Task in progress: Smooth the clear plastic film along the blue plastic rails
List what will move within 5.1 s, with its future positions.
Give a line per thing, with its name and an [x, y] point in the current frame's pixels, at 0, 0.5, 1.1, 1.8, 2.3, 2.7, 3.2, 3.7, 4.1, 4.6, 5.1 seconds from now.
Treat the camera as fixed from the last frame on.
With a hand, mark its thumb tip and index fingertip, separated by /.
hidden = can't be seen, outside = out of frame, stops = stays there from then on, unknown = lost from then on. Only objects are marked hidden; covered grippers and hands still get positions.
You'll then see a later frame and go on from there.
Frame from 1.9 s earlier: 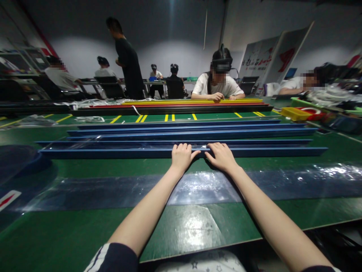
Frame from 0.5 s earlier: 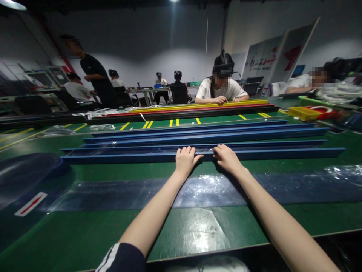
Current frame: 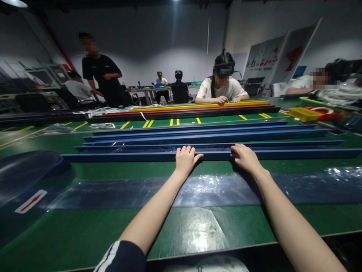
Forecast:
long blue plastic channel rail: [203, 154] [202, 154] [202, 154] [202, 154] [202, 154] [203, 154] [212, 153] stops
right hand: [234, 154]/[230, 154] [233, 154]/[230, 154] [233, 154]/[231, 154] [214, 156]/[215, 153] [214, 155]/[215, 155] [220, 154]/[220, 155] [230, 153]/[230, 154] stops

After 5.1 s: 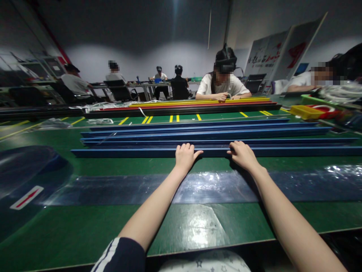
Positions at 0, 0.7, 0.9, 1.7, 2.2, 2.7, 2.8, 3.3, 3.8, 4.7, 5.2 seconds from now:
long blue plastic channel rail: [212, 150] [212, 150] [212, 150] [212, 150] [212, 150] [225, 150] [229, 150] stops
right hand: [230, 150]/[230, 151] [230, 151]/[230, 151] [229, 151]/[229, 151] [209, 152]/[210, 151] [210, 151]/[210, 151] [224, 151]/[224, 151] [227, 150]/[227, 151] [227, 151]/[228, 151] [216, 152]/[217, 150] stops

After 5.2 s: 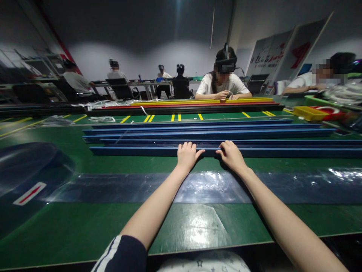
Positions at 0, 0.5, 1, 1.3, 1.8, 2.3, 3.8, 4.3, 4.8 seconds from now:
long blue plastic channel rail: [232, 150] [232, 150] [233, 150] [237, 151] [242, 151] [241, 152] [241, 154] [237, 153] [236, 153]
left hand: [204, 151]/[195, 150] [204, 151]/[195, 150] [204, 151]/[195, 149] [205, 151]/[195, 150] [206, 152]/[194, 150] [206, 151]/[194, 150] [184, 157]/[178, 155] [181, 157]/[177, 156] [181, 156]/[176, 156]
right hand: [218, 150]/[219, 151] [218, 150]/[219, 151] [218, 150]/[219, 151] [223, 151]/[223, 152] [228, 152]/[229, 153] [228, 152]/[228, 153] [220, 154]/[221, 156] [212, 158]/[214, 155] [199, 155]/[202, 156]

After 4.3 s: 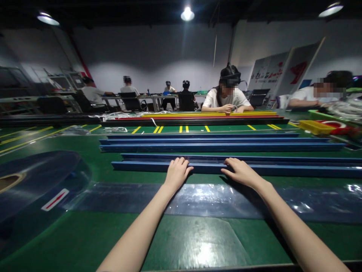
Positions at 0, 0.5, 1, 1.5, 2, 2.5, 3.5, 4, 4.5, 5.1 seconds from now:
long blue plastic channel rail: [248, 166] [247, 166] [246, 168] [246, 168] [245, 169] [245, 169] [246, 170] [249, 171] [255, 172] [257, 172]
right hand: [222, 170]/[224, 167] [210, 167]/[213, 167] [210, 167]/[213, 167] [212, 168]/[213, 168] [216, 169]/[217, 170] [215, 169]/[217, 171] [208, 171]/[209, 170] [214, 170]/[215, 171] [221, 171]/[222, 172] [207, 171]/[212, 171]

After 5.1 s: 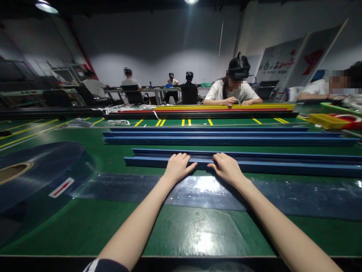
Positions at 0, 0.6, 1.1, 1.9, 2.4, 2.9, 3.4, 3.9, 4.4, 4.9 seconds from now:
left hand: [196, 164]/[188, 162] [197, 165]/[188, 162] [196, 165]/[190, 157] [192, 167]/[183, 163] [188, 166]/[180, 164] stops
right hand: [209, 164]/[214, 164] [217, 164]/[221, 165] [216, 165]/[220, 166] [203, 166]/[207, 164] stops

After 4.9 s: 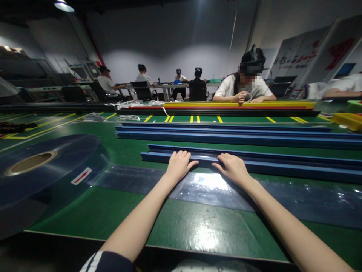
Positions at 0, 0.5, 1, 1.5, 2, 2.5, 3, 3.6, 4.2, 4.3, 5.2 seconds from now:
long blue plastic channel rail: [280, 166] [280, 166] [281, 166] [280, 166] [280, 166] [281, 167] [282, 167] [274, 166] [269, 166] [270, 165] [290, 167]
left hand: [198, 162]/[189, 160] [198, 162]/[191, 159] [198, 162]/[193, 155] [198, 162]/[193, 156] [198, 162]/[192, 156] [191, 157]/[186, 155] [174, 151]/[172, 156] [167, 150]/[165, 156] [161, 146]/[161, 150] [167, 146]/[167, 149] [229, 153]/[223, 153]
right hand: [214, 164]/[218, 164] [214, 164]/[218, 164] [214, 164]/[219, 162] [215, 163]/[220, 160] [215, 163]/[219, 159] [214, 164]/[215, 161] [201, 163]/[203, 162] [192, 161]/[193, 161] [210, 150]/[210, 150] [218, 149]/[217, 148] [249, 153]/[248, 155]

